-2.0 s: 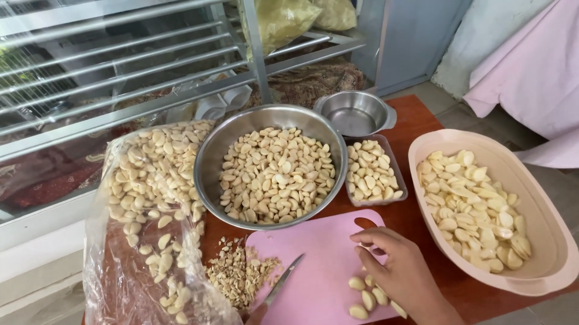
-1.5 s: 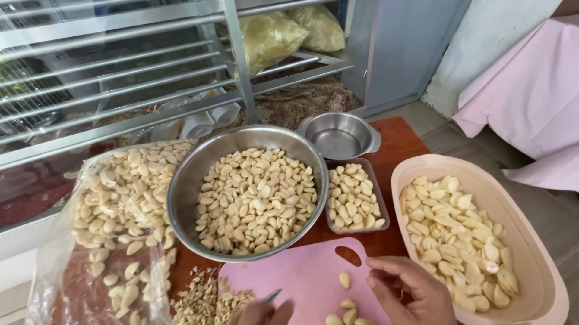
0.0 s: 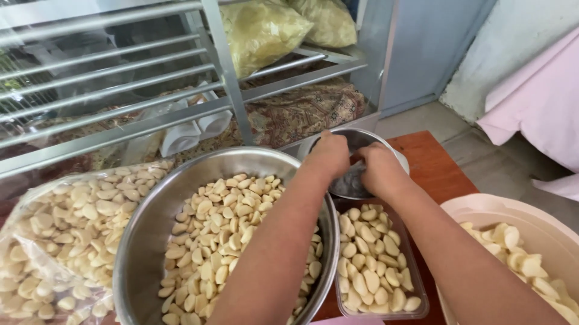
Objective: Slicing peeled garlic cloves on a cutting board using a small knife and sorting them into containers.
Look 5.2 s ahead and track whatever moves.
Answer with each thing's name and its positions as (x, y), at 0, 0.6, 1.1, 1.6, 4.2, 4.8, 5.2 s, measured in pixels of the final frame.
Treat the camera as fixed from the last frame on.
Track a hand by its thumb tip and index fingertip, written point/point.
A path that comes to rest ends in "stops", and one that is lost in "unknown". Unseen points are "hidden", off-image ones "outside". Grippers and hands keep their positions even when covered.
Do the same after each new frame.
left hand: (343, 154)/(342, 152) (346, 156)/(346, 160) (344, 149)/(349, 154) (369, 107)/(371, 106) outside outside outside
right hand: (365, 170)/(355, 162) (360, 174)/(357, 175) (364, 172)/(358, 169) (381, 149)/(375, 144) outside outside outside

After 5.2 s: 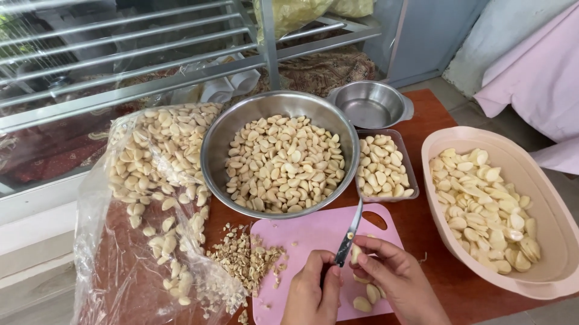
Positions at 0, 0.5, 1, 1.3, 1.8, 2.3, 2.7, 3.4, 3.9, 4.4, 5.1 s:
small knife with dark handle: (350, 233) (309, 242) (314, 251) (346, 256) (350, 258) (353, 255) (354, 249) (346, 244) (355, 256) (353, 253) (352, 245)
peeled garlic clove: (356, 254) (344, 253) (334, 252) (339, 254) (343, 256) (346, 255) (350, 252) (351, 254) stops
left hand: (336, 268)/(338, 264) (299, 268)/(302, 261) (305, 277)/(306, 256) (329, 287)/(331, 258) (334, 286)/(335, 250) (338, 283)/(341, 249) (343, 280)/(343, 249) (338, 273)/(339, 247) (342, 285)/(345, 249) (345, 286)/(345, 248) (340, 276)/(342, 245)
right hand: (359, 258)/(354, 239) (332, 270)/(316, 253) (344, 256)/(337, 238) (347, 258)/(339, 243) (352, 260)/(345, 243) (351, 260)/(347, 244) (353, 259)/(351, 245) (353, 259)/(353, 244) (358, 258)/(359, 238) stops

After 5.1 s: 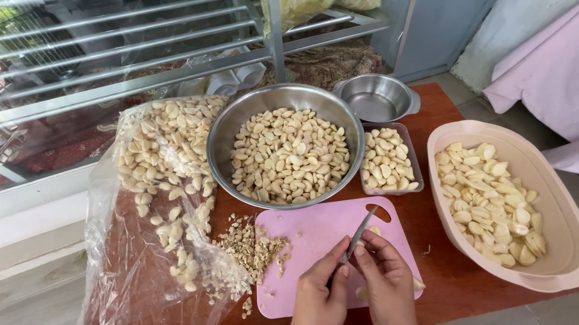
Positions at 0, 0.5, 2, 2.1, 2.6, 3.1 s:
small knife with dark handle: (356, 237) (357, 245) (359, 238) (357, 234) (314, 241) (272, 241)
left hand: (344, 268)/(347, 238) (346, 274)/(348, 238) (348, 268)/(351, 234) (348, 266)/(350, 233) (319, 262)/(322, 231) (263, 270)/(262, 248)
right hand: (358, 248)/(360, 232) (360, 247)/(361, 229) (360, 245)/(364, 228) (359, 245)/(363, 227) (360, 246)/(359, 221) (357, 223)/(346, 205)

